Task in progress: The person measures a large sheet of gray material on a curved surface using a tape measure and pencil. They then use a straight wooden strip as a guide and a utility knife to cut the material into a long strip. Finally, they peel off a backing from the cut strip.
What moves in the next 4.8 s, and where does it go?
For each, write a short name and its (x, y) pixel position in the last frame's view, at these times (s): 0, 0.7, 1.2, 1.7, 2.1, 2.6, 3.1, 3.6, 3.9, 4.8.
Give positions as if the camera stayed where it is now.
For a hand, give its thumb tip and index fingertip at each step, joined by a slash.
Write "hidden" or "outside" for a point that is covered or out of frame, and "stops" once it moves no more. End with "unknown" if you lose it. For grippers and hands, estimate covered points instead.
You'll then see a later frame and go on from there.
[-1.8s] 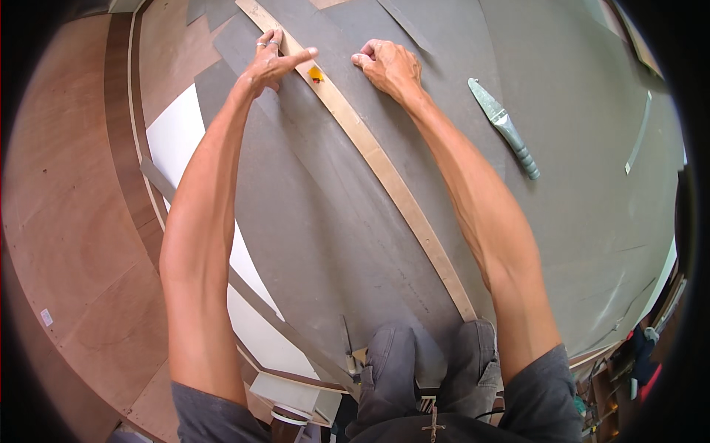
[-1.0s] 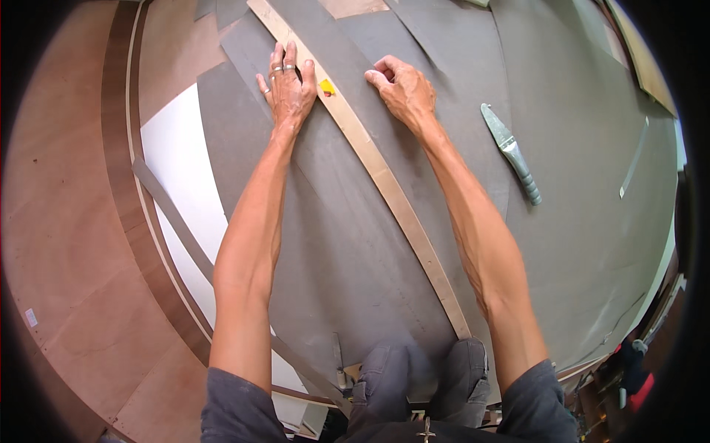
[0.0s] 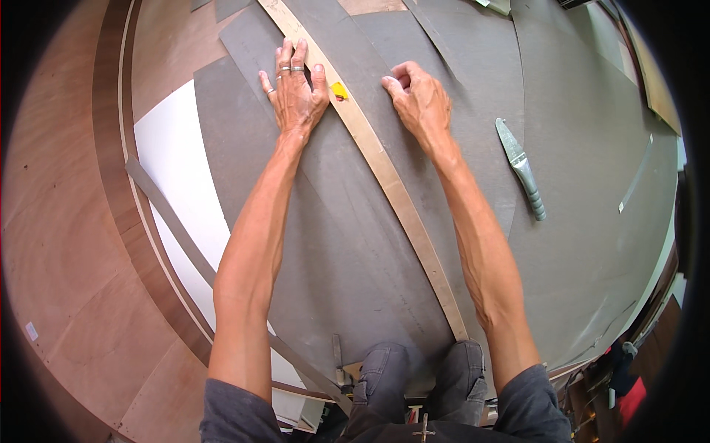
gray-handled knife: (520, 167) (481, 140) (345, 72) (413, 188) (341, 66) (392, 123) (402, 166) (508, 126) stops
long gray laminate piece with brown face: (394, 131) (371, 107) (371, 107) (371, 107) (371, 107) (371, 107) (371, 107) (371, 107) (375, 113) (387, 122)
right hand: (387, 82)/(395, 79) (484, 167)/(488, 153) (351, 85)/(364, 83) (418, 201)/(427, 194) (344, 79)/(362, 80) (398, 147)/(411, 143) (405, 186)/(418, 178) (404, 73)/(415, 47) (363, 55)/(379, 53) (357, 54)/(367, 51)

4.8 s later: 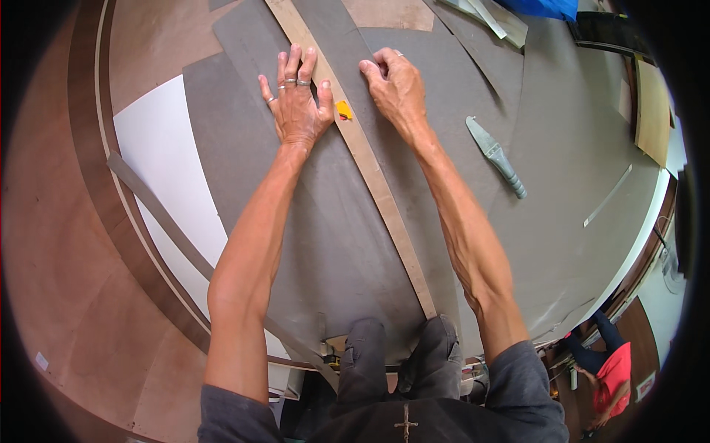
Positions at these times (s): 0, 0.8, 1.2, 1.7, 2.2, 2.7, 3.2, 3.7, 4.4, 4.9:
gray-handled knife: (496, 156) (496, 156) (496, 156) (495, 154) (365, 117) (407, 227) (355, 87) (372, 120) (375, 121) (428, 267)
long gray laminate piece with brown face: (390, 150) (387, 151) (385, 153) (341, 172) stops
right hand: (364, 65)/(374, 62) (352, 76)/(368, 57) (367, 94)/(381, 72) (502, 180)/(513, 168) (373, 142)/(378, 116) (416, 247)/(419, 224) (368, 117)/(367, 83) (384, 150)/(381, 115) (385, 149)/(385, 116) (441, 278)/(443, 257)

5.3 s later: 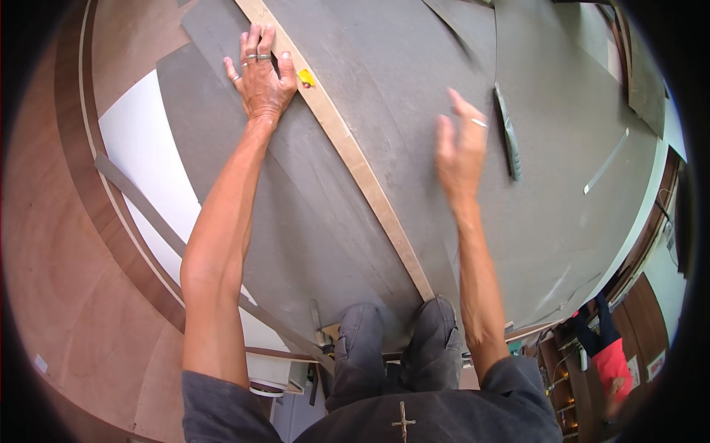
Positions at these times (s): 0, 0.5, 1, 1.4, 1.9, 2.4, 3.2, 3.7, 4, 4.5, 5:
wooden straightedge with yellow tape: (335, 130) (337, 130) (327, 127) (319, 116) (329, 119) (334, 124) (312, 142) (307, 136) stops
long gray laminate piece with brown face: (364, 115) (349, 106) (348, 104) (355, 115) (355, 112) (359, 117) (342, 127) (337, 123) stops
left hand: (286, 55)/(273, 27) (288, 57)/(275, 27) (285, 60)/(272, 29) (288, 47)/(265, 20) (347, 161)/(308, 86) (357, 164)/(316, 87) (289, 138)/(284, 114) (293, 141)/(287, 118) (294, 144)/(288, 120) stops
right hand: (443, 118)/(453, 91) (360, 88)/(368, 88) (362, 90)/(370, 89) (351, 79)/(360, 75) (351, 73)/(361, 64) (363, 80)/(375, 51) (337, 181)/(344, 158) (360, 117)/(364, 118) (359, 127)/(362, 126) stops

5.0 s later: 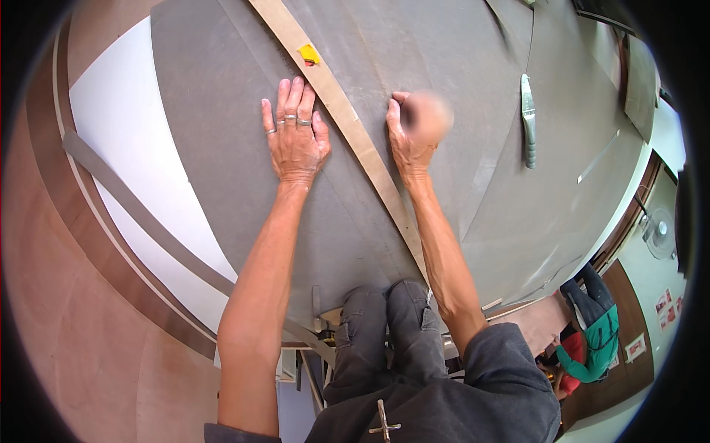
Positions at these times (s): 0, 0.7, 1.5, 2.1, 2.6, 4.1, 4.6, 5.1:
long gray laminate piece with brown face: (364, 91) (362, 91) (365, 90) (365, 88) (365, 90) (368, 87) (371, 78) (374, 79)
right hand: (393, 102)/(397, 99) (391, 95)/(396, 96) (399, 99)/(399, 99) (396, 93)/(401, 92) (394, 94)/(397, 91) (402, 103)/(423, 90) (376, 15)/(388, 26) (376, 19)/(379, 23)

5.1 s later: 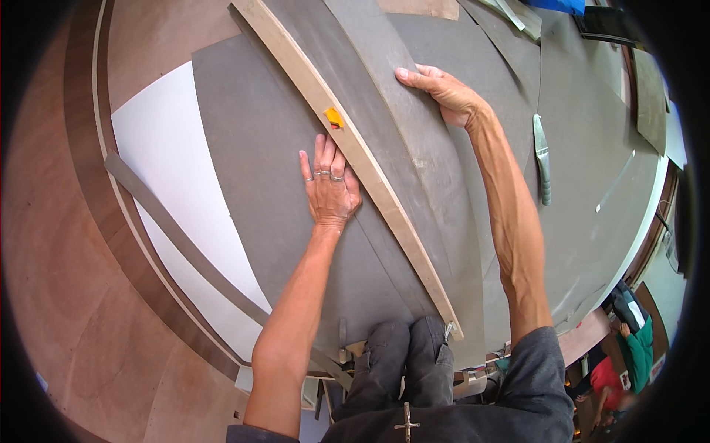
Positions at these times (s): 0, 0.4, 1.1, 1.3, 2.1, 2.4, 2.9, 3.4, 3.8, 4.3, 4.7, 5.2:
wooden straightedge with yellow tape: (356, 153) (356, 153) (356, 153) (356, 153) (298, 206) (304, 241) (311, 221) (212, 377) stops
long gray laminate piece with brown face: (396, 131) (391, 126) (379, 128) (391, 132) (362, 218) (270, 329) (251, 371) (262, 389) (263, 418) outside outside outside
left hand: (346, 170)/(345, 143) (343, 171)/(342, 143) (338, 171)/(335, 149) (338, 169)/(330, 142) (300, 170)/(292, 153) (294, 193)/(279, 178) (286, 188)/(278, 177) (191, 433)/(163, 367) (212, 424)/(169, 396) outside/(213, 425) (281, 441)/(264, 424) outside/(166, 441)
right hand: (394, 75)/(399, 75) (393, 91)/(401, 59) (401, 93)/(401, 63) (423, 85)/(420, 71) (373, 217)/(357, 180) (294, 354)/(261, 351) (309, 383)/(274, 392) (340, 379)/(307, 404) (325, 420)/(314, 413) outside/(149, 427) outside outside

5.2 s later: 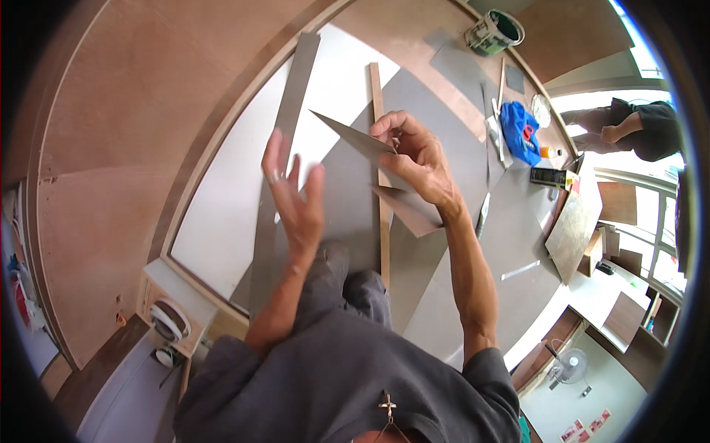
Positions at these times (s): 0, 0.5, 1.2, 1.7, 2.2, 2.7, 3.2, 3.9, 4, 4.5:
long gray laminate piece with brown face: (408, 205) (404, 208) (412, 205) (415, 207) (415, 206) (416, 204) (419, 203) (412, 191) stops
left hand: (322, 168)/(282, 133) (327, 199)/(325, 189) (344, 201)/(341, 191) (347, 203)/(343, 189) (347, 200)/(344, 188) (345, 202)/(340, 188) (341, 191)/(336, 179) (357, 196)/(353, 182) (359, 196)/(356, 183) (357, 193)/(354, 177)
right hand: (384, 159)/(375, 138) (356, 245)/(344, 223) (370, 247)/(358, 228) (372, 250)/(358, 225) (371, 246)/(362, 224) (366, 251)/(356, 223) (365, 226)/(357, 209) (368, 224)/(366, 218) (369, 223)/(368, 217) (376, 221)/(373, 214)

